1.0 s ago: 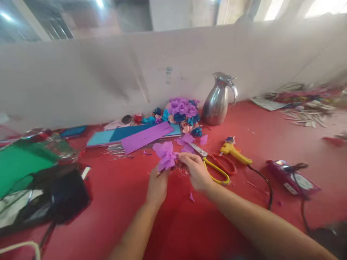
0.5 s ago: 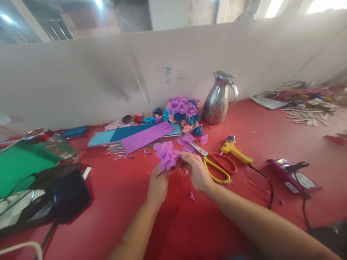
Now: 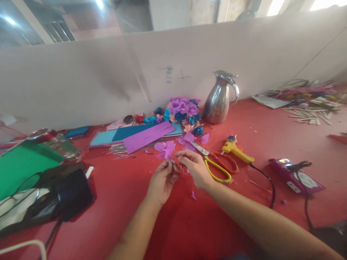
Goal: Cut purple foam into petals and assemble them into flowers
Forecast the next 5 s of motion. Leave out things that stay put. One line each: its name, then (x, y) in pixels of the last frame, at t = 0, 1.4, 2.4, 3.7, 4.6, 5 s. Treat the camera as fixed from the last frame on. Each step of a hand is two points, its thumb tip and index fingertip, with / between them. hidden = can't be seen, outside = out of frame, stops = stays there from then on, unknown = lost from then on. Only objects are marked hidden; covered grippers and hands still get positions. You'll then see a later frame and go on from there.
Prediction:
purple foam flower: (168, 151) (170, 153) (171, 158) (168, 167) (169, 162) (169, 161)
left hand: (174, 163)/(173, 161) (174, 163)/(173, 168) (175, 165)/(177, 163) (163, 160)/(164, 160) (161, 159)/(161, 161) (160, 159)/(161, 160)
right hand: (178, 158)/(175, 156) (174, 160)/(176, 162) (172, 164)/(172, 165) (173, 166)/(175, 173) (177, 164)/(173, 167) (180, 164)/(174, 162)

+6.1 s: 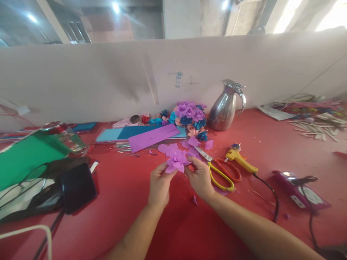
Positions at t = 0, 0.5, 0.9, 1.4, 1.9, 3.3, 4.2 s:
purple foam flower: (177, 160) (167, 155) (176, 158) (175, 156) (176, 157) (176, 165) (169, 157)
left hand: (179, 167)/(177, 162) (172, 163)/(170, 160) (178, 166)/(176, 161) (177, 165)/(176, 164) (178, 167)/(175, 163) (175, 170)/(170, 165) (173, 164)/(171, 163)
right hand: (182, 165)/(180, 163) (180, 168)/(175, 166) (187, 156)/(184, 163) (188, 156)/(186, 163) (187, 156)/(186, 163) (192, 152)/(186, 161) (177, 167)/(177, 168)

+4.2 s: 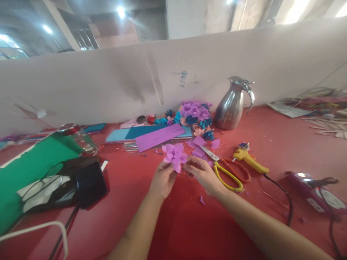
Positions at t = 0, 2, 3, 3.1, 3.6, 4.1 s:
purple foam flower: (175, 156) (170, 150) (169, 151) (170, 151) (173, 151) (173, 151)
yellow hot glue gun: (249, 159) (244, 158) (192, 172) stops
left hand: (179, 163)/(177, 161) (173, 159)/(168, 158) (173, 160)/(172, 158) (174, 160)/(173, 158) stops
right hand: (183, 166)/(183, 167) (244, 159)/(244, 152) (190, 178)/(194, 176) stops

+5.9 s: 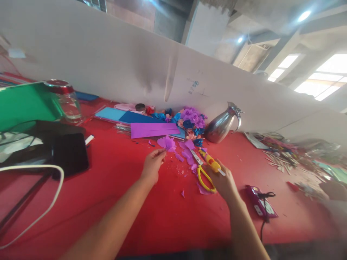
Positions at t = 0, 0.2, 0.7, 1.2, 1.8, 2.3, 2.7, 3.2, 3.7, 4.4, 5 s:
purple foam flower: (169, 144) (167, 144) (167, 144) (164, 140) (171, 143) (169, 142) (172, 144) (171, 144) (172, 145) (175, 146) (176, 147)
yellow hot glue gun: (211, 162) (222, 167) (226, 173) stops
purple foam petal: hidden hidden hidden hidden (187, 153) (179, 150) (174, 155) (177, 157) (173, 155) hidden hidden
left hand: (168, 153)/(166, 152) (168, 152)/(165, 151) (167, 151)/(164, 150) (166, 150)/(162, 148) (170, 152)/(166, 150) (172, 151)/(168, 149) (176, 156)/(170, 151) (172, 151)/(168, 151) (172, 152)/(169, 149) (175, 155)/(174, 152) (177, 154)/(173, 153)
right hand: (204, 167)/(207, 168) (220, 170)/(223, 169) (184, 158)/(181, 157) (186, 159)/(184, 154) (192, 157)/(190, 157) (181, 153)/(180, 158) (173, 159)/(174, 163) (176, 157)/(179, 156) (173, 158)/(173, 157) (179, 150)/(179, 152) (180, 150)/(180, 152)

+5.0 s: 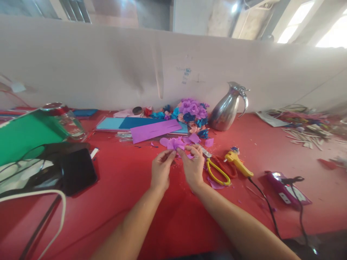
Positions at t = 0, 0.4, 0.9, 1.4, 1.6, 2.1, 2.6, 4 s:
left hand: (177, 152)/(175, 152) (175, 152)/(173, 152) (175, 152)/(173, 152) (174, 152)/(173, 152) (174, 152)/(172, 156) (168, 154)/(167, 159) (172, 156)/(171, 154) (173, 156)/(174, 153)
right hand: (181, 148)/(182, 149) (180, 149)/(181, 151) (180, 150)/(182, 153) (180, 151)/(183, 151) (191, 151)/(191, 150) (175, 158)/(174, 155) (173, 159)/(173, 160) (176, 155)/(177, 158)

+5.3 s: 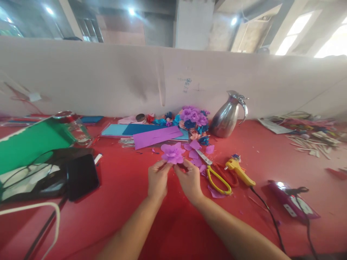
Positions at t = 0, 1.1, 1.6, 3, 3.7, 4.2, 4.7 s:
purple foam flower: (173, 153) (185, 167) (185, 168) (180, 157) (172, 155) stops
left hand: (174, 161)/(174, 157) (176, 165)/(181, 168) (177, 168)/(183, 166) (179, 164)/(180, 160) (169, 161)/(169, 157) unknown
right hand: (176, 165)/(173, 165) (188, 156)/(187, 161) (189, 156)/(188, 161) (179, 167)/(176, 166) (179, 165)/(178, 163) (180, 161)/(179, 166) (181, 162)/(181, 166)

